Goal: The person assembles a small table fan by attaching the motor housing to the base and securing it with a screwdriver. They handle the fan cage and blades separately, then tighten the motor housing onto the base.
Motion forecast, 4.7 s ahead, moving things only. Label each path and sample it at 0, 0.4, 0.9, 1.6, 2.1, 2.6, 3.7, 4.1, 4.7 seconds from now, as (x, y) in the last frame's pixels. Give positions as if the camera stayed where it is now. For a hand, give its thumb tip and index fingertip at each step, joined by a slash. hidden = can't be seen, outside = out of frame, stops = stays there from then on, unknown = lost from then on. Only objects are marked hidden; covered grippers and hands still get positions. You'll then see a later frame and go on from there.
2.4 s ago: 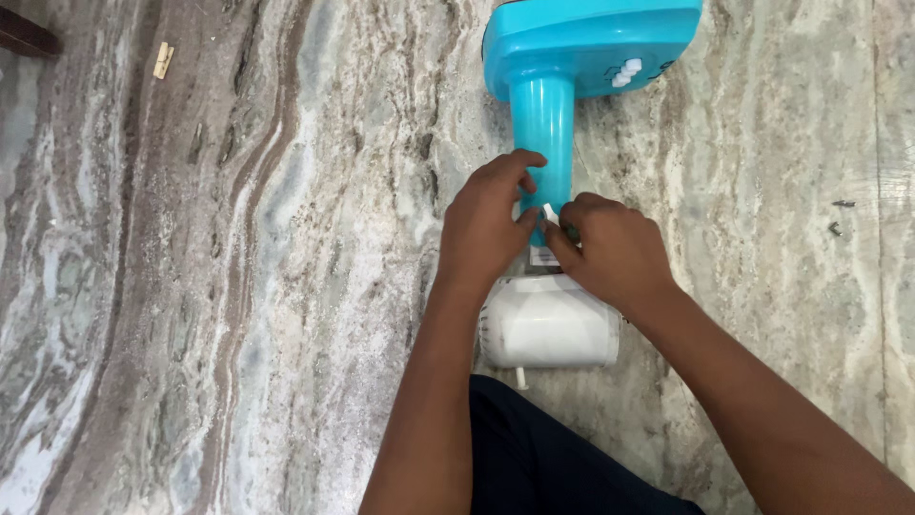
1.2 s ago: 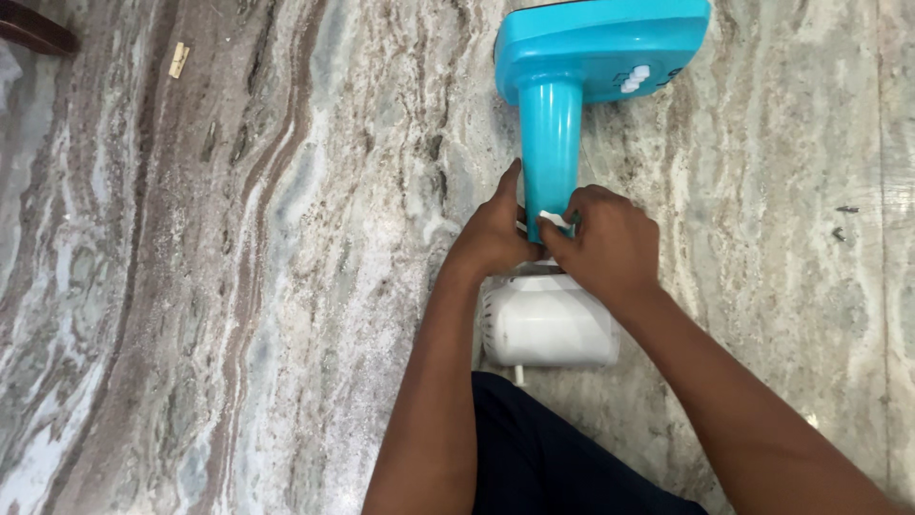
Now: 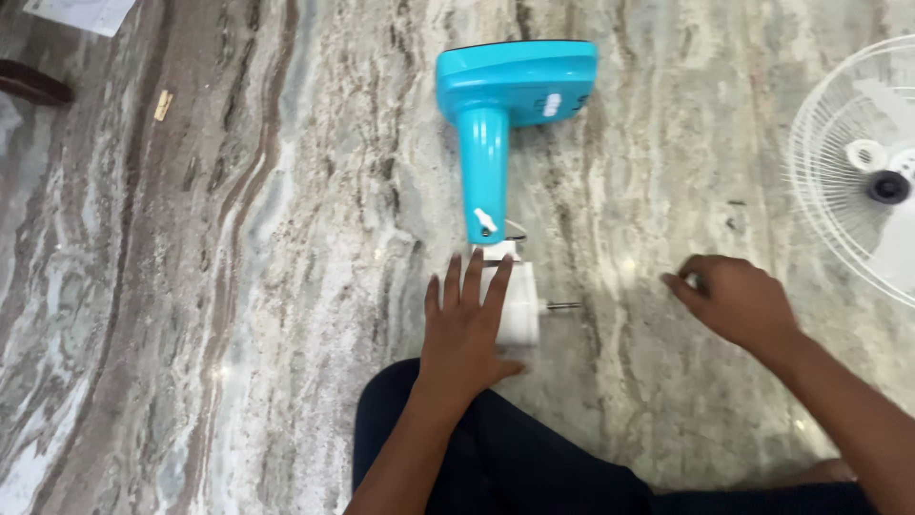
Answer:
turquoise fan stand with white motor: (486, 193) (467, 177) (475, 157) (733, 146) (772, 65) (735, 46) (759, 29) stops
green screwdriver: (692, 278) (805, 205) (770, 185) (700, 203) (697, 198) hidden hidden hidden hidden
white rear wire grille with holed hub: (909, 169) (909, 169) (909, 169) (909, 169) (909, 169) (909, 169) (909, 169) (907, 180) (740, 214)
white front wire grille: (901, 175) (901, 175) (901, 175) (901, 175) (901, 175) (901, 175) outside outside outside
left hand: (522, 367)/(509, 256) (485, 334)/(499, 248) (467, 310)/(509, 247) (506, 104)/(657, 101) outside outside (811, 162)/(882, 97) (787, 245)/(742, 232) (575, 283)/(559, 244)
right hand: (666, 281)/(687, 286) (770, 214)/(785, 211) (736, 191)/(739, 185) (659, 220)/(680, 175) (668, 207)/(685, 176) (775, 223)/(783, 217) (881, 248)/(875, 231) outside outside

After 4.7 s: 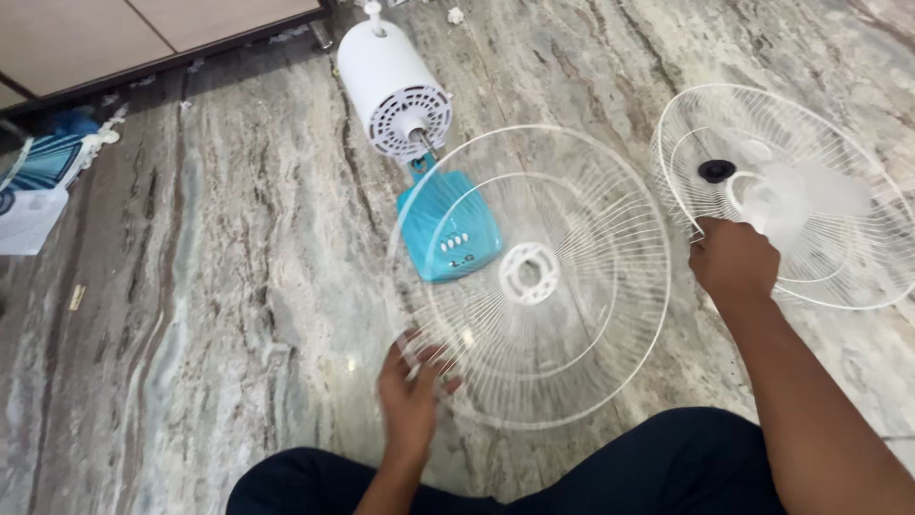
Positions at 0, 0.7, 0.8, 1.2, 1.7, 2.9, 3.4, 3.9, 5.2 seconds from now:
turquoise fan stand with white motor: (422, 160) (422, 160) (422, 160) (422, 160) (422, 160) (422, 160) (417, 187) (369, 246) (349, 248)
white rear wire grille with holed hub: (529, 273) (308, 317) (252, 311) (257, 343) (404, 243) (731, 209) (728, 242) (665, 238) (665, 238)
white front wire grille: (779, 197) (744, 225) (739, 225) (714, 237) stops
translucent three-blade propeller: (783, 196) (736, 218) (731, 216) (710, 229) stops
left hand: (433, 363)/(417, 334) (337, 490)/(309, 461) (327, 471)/(289, 447) (394, 441)/(351, 424) (321, 414)/(241, 372) (458, 62)/outside (435, 91)/(375, 15) (361, 137)/(276, 91) (386, 278)/(307, 198)
right hand: (699, 249)/(698, 235) (647, 303)/(656, 285) (644, 304)/(649, 286) (520, 277)/(511, 271) (584, 222)/(586, 211) (768, 301)/(788, 311) (688, 225)/(703, 209) (532, 267)/(538, 254) (550, 280)/(547, 273)

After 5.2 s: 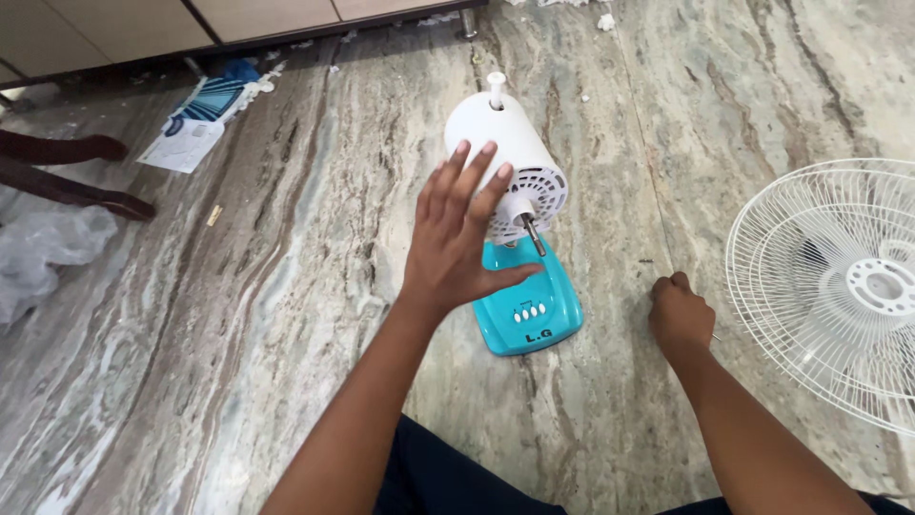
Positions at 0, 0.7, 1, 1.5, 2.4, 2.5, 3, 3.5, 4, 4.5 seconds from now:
turquoise fan stand with white motor: (515, 222) (516, 223) (515, 222) (514, 221) (520, 241) stops
green screwdriver: hidden hidden hidden (655, 229) (614, 229) (611, 228) (594, 232) (580, 227) (587, 219) (595, 209)
small metal screw: hidden hidden hidden (611, 225) (549, 208) (549, 209) (533, 215) (522, 208) (527, 208) hidden
left hand: (537, 259)/(496, 165) (506, 247)/(516, 144) (506, 244)/(521, 145) (507, 236)/(515, 146) (518, 263)/(530, 171) stops
right hand: (662, 304)/(658, 296) (654, 309)/(660, 306) (645, 309)/(658, 306) (616, 225)/(615, 221) (550, 220)/(554, 199) (549, 219)/(555, 199) (536, 227)/(540, 208) (527, 217)/(530, 203) (527, 213)/(539, 204) (527, 213)/(571, 225)

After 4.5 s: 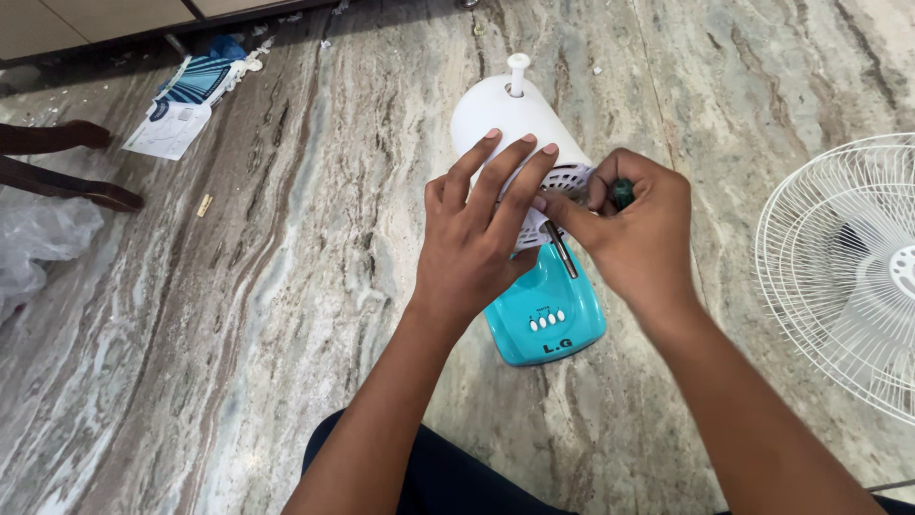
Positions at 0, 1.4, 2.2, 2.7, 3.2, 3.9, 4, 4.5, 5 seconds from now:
green screwdriver: (622, 193) (604, 242) (583, 234) (582, 232) (590, 242) (591, 239) (592, 239) (599, 244) (610, 243)
left hand: (531, 250)/(551, 156) (531, 249)/(551, 156) (532, 241)/(553, 158) (533, 241)/(554, 156) (532, 243)/(556, 155) (538, 240)/(557, 152) (539, 239)/(556, 152) (533, 217)/(541, 126) (567, 100)/(550, 103)
right hand: (545, 199)/(595, 212) (610, 257)/(609, 231) (595, 260)/(595, 236) (590, 255)/(593, 231) (581, 249)/(601, 237) (580, 244)/(603, 238) (579, 246)/(601, 240) (593, 247)/(612, 245) (597, 249)/(623, 245)

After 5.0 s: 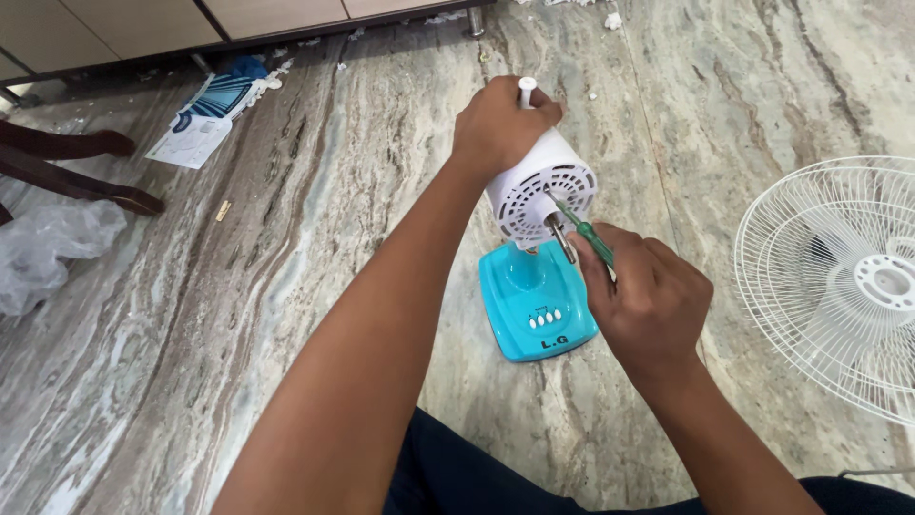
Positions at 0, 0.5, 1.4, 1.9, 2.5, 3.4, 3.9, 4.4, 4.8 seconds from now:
turquoise fan stand with white motor: (538, 226) (537, 231) (536, 232) (538, 232) (538, 233) (538, 235) (526, 242) (526, 237) (526, 266)
green screwdriver: (585, 229) (589, 235) (603, 233) (595, 235) (596, 236) (575, 227) (648, 190) (612, 238) (590, 267)
small metal screw: (548, 190) (549, 195) (546, 194) (547, 195) (550, 196) (549, 199) (530, 204) stops
left hand: (552, 112)/(538, 115) (547, 116)/(533, 120) (546, 111)/(532, 123) (545, 115)/(531, 124) (546, 115)/(530, 123) (549, 118)/(534, 126) (521, 284)/(461, 207) (543, 246)/(513, 164) (549, 278)/(500, 179)
right hand: (574, 235)/(595, 231) (574, 241)/(599, 235) (590, 233)/(585, 212) (587, 241)/(583, 214) (585, 240)/(580, 217) (577, 240)/(581, 232) (652, 201)/(642, 232) (521, 305)/(551, 263) (512, 315)/(536, 267)

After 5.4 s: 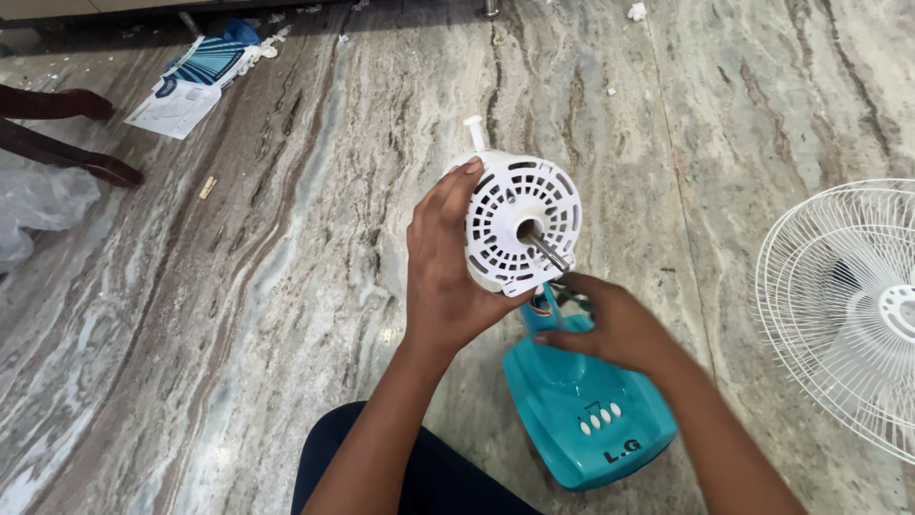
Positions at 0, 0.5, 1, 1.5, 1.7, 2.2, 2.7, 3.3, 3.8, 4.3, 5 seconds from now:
turquoise fan stand with white motor: (540, 293) (545, 295) (549, 297) (554, 298) stops
green screwdriver: (575, 299) (623, 250) (642, 266) (638, 263) (637, 262) (645, 268) (646, 267) (642, 269) (617, 260) (620, 253) (630, 251)
small metal screw: (510, 196) (510, 196) (510, 196) (549, 216) (548, 215) (556, 221) (557, 221) (557, 222) (552, 216) (554, 212) (559, 218)
left hand: (546, 274)/(474, 170) (564, 285)/(485, 178) (575, 284)/(508, 182) (582, 288)/(516, 186) (582, 285)/(516, 187) (586, 288)/(523, 193) (587, 291)/(524, 192) (588, 291)/(525, 194) (581, 285)/(517, 189) (581, 278)/(521, 185) (582, 288)/(528, 194)
right hand: (539, 343)/(549, 281) (634, 241)/(608, 223) (625, 261)/(639, 241) (620, 252)/(635, 234) (617, 250)/(635, 235) (635, 248)/(644, 239) (632, 248)/(646, 238) (627, 248)/(645, 237) (615, 280)/(638, 262) (612, 263)/(639, 237) (625, 257)/(658, 236)

